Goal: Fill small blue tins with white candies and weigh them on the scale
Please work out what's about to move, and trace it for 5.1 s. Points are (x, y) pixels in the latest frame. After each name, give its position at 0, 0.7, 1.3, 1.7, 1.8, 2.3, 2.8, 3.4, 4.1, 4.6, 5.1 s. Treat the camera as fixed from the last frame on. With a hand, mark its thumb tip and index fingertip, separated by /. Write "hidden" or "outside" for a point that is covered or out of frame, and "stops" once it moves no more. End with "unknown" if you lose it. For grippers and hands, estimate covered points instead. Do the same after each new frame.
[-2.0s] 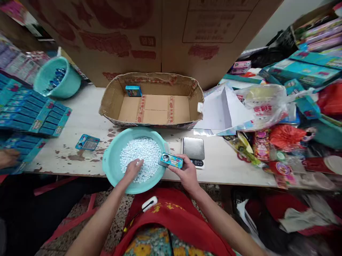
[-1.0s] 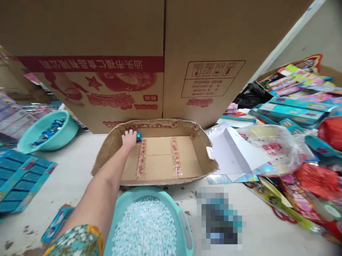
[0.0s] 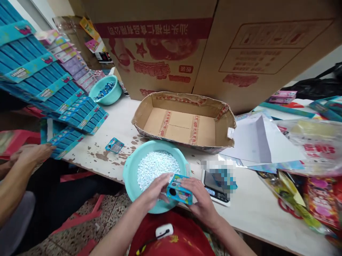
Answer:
small blue candy tin: (180, 190) (175, 178) (174, 188) (160, 186) (157, 188) (157, 179) (162, 173) (165, 176) (181, 176) (177, 171) (165, 175)
left hand: (168, 173)/(171, 171) (174, 188)/(169, 180) (152, 171)/(154, 174) (146, 161)/(149, 166) (145, 160)/(148, 165) (147, 153)/(148, 160) (153, 151)/(153, 156) (159, 156)/(158, 158) (169, 174)/(169, 169) (159, 187)/(159, 187) (156, 155)/(155, 160)
right hand: (184, 193)/(182, 183) (173, 181)/(181, 174) (175, 186)/(181, 176) (159, 187)/(164, 179) (155, 187)/(160, 178) (153, 181)/(158, 173) (157, 177)/(162, 169) (160, 179)/(165, 171) (175, 179)/(182, 172) (173, 173)/(180, 168) (160, 178)/(164, 171)

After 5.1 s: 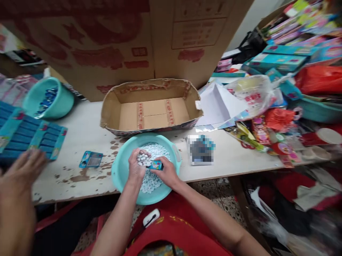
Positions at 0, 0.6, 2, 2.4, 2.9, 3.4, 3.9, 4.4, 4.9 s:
small blue candy tin: (204, 146) (204, 146) (204, 146) (204, 146) (232, 155) stops
small blue candy tin: (155, 165) (156, 164) (161, 164) (176, 164) (212, 139) (204, 136) (166, 151) (181, 148) (208, 141)
left hand: (139, 150)/(140, 155) (139, 145)/(141, 150) (158, 151)/(158, 153) (163, 141)/(161, 143) (192, 137)/(189, 140) (173, 140)/(173, 143) (150, 143)/(155, 143) (169, 144)/(167, 143) (159, 144)/(160, 147)
right hand: (151, 170)/(153, 162) (151, 168)/(154, 159) (157, 169)/(162, 159) (181, 171)/(182, 158) (235, 154)/(242, 154) (202, 140)/(205, 137) (168, 155)/(168, 148) (181, 153)/(183, 146) (207, 145)/(212, 139)

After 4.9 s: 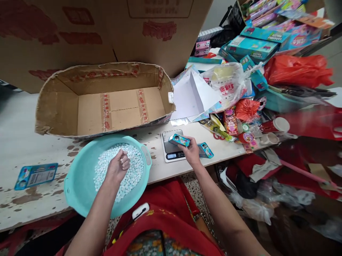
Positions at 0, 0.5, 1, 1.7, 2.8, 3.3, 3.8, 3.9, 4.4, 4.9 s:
small blue candy tin: (205, 150) (205, 150) (205, 150) (205, 150) (205, 150) (204, 151) (188, 144) (183, 143) (162, 155) (130, 172)
small blue candy tin: (180, 141) (180, 140) (180, 140) (183, 139) (182, 140) (182, 140) (69, 172) (33, 182) (51, 180) (51, 180)
left hand: (124, 150)/(126, 153) (125, 152)/(127, 154) (149, 139)/(149, 145) (177, 136)/(180, 138) (182, 141)/(180, 134) (178, 142)/(177, 140) unknown
right hand: (179, 145)/(185, 137) (201, 160)/(204, 156) (207, 163)/(209, 160) (210, 162)/(211, 161) (216, 159)/(220, 157) (205, 156)/(213, 152) (186, 148)/(193, 143) (180, 147)/(186, 142) (155, 165)/(162, 153) (123, 183)/(126, 172)

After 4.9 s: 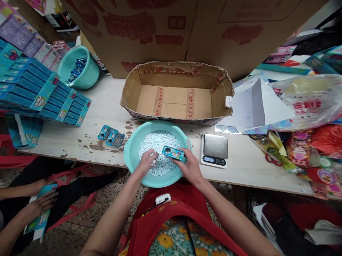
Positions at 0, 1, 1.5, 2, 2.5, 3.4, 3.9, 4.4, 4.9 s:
small blue candy tin: (174, 154) (165, 154) (224, 146) (222, 145) (222, 145) (217, 143) (185, 149) (213, 145) (222, 146)
left hand: (159, 154)/(158, 157) (142, 131)/(148, 143) (163, 154)/(162, 152) (157, 135)/(161, 141) (161, 136)/(162, 142) (171, 137)/(172, 137) (163, 137)/(168, 139) (170, 142)/(170, 142) (165, 150)/(164, 148)
right hand: (173, 159)/(176, 152) (166, 160)/(168, 152) (225, 148)/(232, 147) (249, 165)/(251, 163) (251, 161)/(245, 159) (218, 148)/(224, 143) (183, 154)/(186, 146) (212, 150)/(217, 145) (231, 159)/(244, 156)

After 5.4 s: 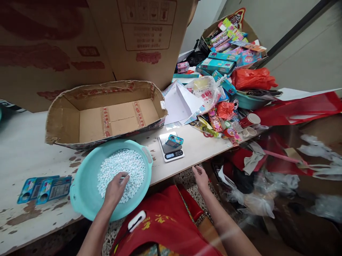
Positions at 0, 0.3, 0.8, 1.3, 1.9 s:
small blue candy tin: (174, 142) (174, 142) (174, 142) (142, 150) (130, 161)
left hand: (129, 176)/(129, 176) (127, 179)/(127, 177) (123, 187)/(123, 184) (113, 155)/(126, 148) (116, 167)/(115, 163)
right hand: (194, 168)/(196, 166) (195, 171)/(197, 169) (181, 148)/(185, 140) (145, 156)/(144, 148) (128, 169)/(128, 159)

